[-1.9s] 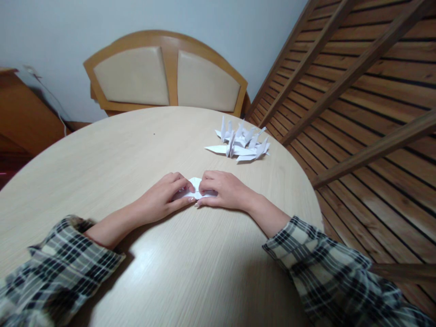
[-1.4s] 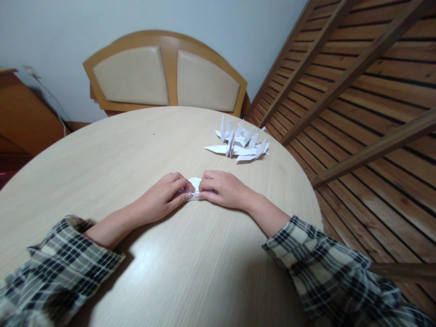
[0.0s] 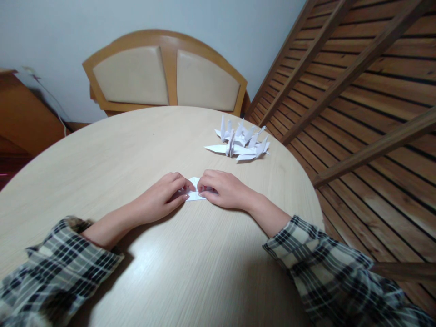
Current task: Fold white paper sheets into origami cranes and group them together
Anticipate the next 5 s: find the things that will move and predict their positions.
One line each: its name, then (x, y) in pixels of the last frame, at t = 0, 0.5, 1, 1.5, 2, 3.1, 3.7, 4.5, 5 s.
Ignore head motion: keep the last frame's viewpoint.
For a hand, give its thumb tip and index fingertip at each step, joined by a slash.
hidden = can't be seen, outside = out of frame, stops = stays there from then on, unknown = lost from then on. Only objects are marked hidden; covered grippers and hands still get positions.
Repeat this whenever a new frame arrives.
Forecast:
left hand: (186, 195)/(191, 194) (187, 194)/(198, 198) (192, 197)/(202, 198) (186, 194)/(195, 193) (176, 187)/(187, 189) (185, 192)/(192, 189) (184, 187)/(195, 186) (189, 196)/(191, 189) (189, 193)/(190, 189)
right hand: (203, 192)/(200, 193) (206, 183)/(197, 185) (208, 182)/(195, 184) (207, 184)/(199, 184) (206, 180)/(203, 188) (205, 179)/(207, 189) (206, 181)/(212, 191) (201, 193)/(202, 193) (198, 195)/(202, 192)

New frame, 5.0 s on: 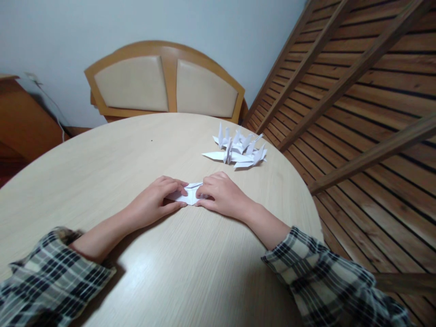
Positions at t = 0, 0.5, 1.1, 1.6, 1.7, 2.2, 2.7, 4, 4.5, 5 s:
right hand: (195, 203)/(199, 200) (195, 201)/(199, 200) (197, 195)/(199, 196) (198, 192)/(197, 193) (198, 193)/(196, 192) (195, 194)/(194, 194) (196, 194)/(198, 190) (207, 185)/(202, 187) (199, 186)/(199, 188) (197, 189)/(199, 187)

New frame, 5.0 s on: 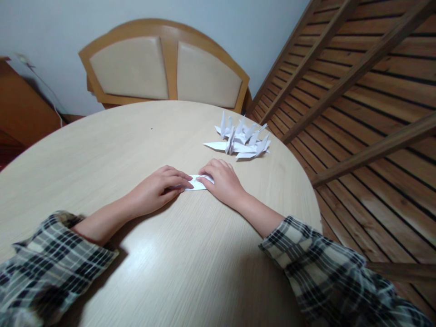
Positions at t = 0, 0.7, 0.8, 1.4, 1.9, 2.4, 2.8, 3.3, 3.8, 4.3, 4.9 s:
left hand: (183, 188)/(193, 189) (186, 190)/(191, 188) (186, 189)/(190, 188) (185, 188)/(192, 187) (183, 185)/(188, 186) (181, 182)/(185, 179) (181, 182)/(186, 181) (179, 181)/(182, 183) (186, 185)/(188, 184) (188, 187)/(191, 188) (187, 188)/(188, 188)
right hand: (198, 178)/(199, 177) (199, 177)/(199, 178) (199, 178)/(199, 178) (201, 180)/(198, 182) (201, 182)/(197, 183) (193, 186)/(197, 184) (193, 187)/(197, 183) (194, 182)/(195, 184) (191, 183)/(193, 185) (189, 184)/(192, 187) (191, 182)/(195, 184)

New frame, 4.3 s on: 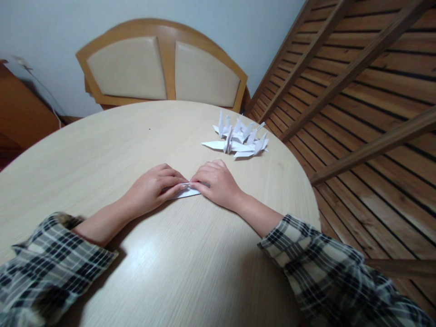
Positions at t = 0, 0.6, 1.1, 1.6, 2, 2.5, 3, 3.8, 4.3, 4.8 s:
partly folded white origami paper: (189, 189) (188, 186) (188, 186) (189, 185) (190, 183) (190, 183) (189, 184) (190, 181) stops
left hand: (187, 187)/(190, 187) (186, 187)/(187, 188) (186, 187)/(186, 187) (185, 185)/(186, 186) (183, 183)/(185, 183) (183, 183)/(185, 182) (184, 184)/(186, 184) (182, 181)/(183, 178) stops
right hand: (188, 184)/(191, 187) (190, 182)/(194, 184) (190, 182)/(194, 184) (192, 180)/(196, 183) (196, 176)/(200, 180) (195, 176)/(199, 180) (194, 178)/(198, 181) (201, 171)/(203, 175) (201, 172)/(203, 175) (204, 170)/(204, 173)

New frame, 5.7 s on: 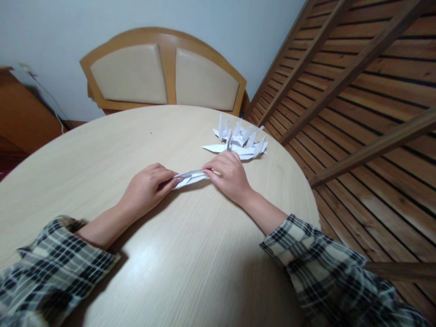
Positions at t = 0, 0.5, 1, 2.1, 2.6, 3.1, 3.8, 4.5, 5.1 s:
partly folded white origami paper: (190, 178) (175, 166) (178, 184) (178, 194) (178, 195) (177, 193) (179, 191) (178, 189) (178, 187)
left hand: (181, 179)/(180, 183) (174, 165)/(177, 176) (186, 179)/(190, 182) (189, 187)/(193, 188) (189, 187)/(195, 187) (187, 182)/(192, 183) (189, 185)/(192, 181) (190, 185)/(192, 185) (193, 185)/(192, 185)
right hand: (203, 168)/(202, 172) (208, 163)/(207, 166) (199, 186)/(181, 183) (191, 195)/(185, 195) (189, 196)/(183, 192) (190, 193)/(183, 190) (190, 193)/(185, 189) (193, 187)/(185, 185) (196, 171)/(205, 172)

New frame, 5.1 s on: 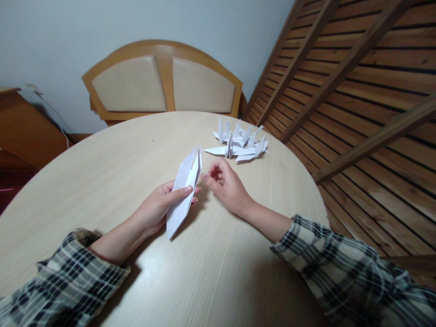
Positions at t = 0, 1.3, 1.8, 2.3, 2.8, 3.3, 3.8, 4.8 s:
partly folded white origami paper: (183, 193) (193, 207) (192, 213) (194, 218) stops
left hand: (197, 189)/(196, 189) (204, 196)/(198, 213) (204, 199)/(196, 217) (207, 210)/(192, 226) stops
right hand: (200, 176)/(209, 176) (193, 187)/(199, 200) (192, 189)/(199, 198) (196, 186)/(203, 201) (199, 179)/(207, 199) (204, 172)/(210, 194) (204, 170)/(211, 192) (214, 162)/(217, 184)

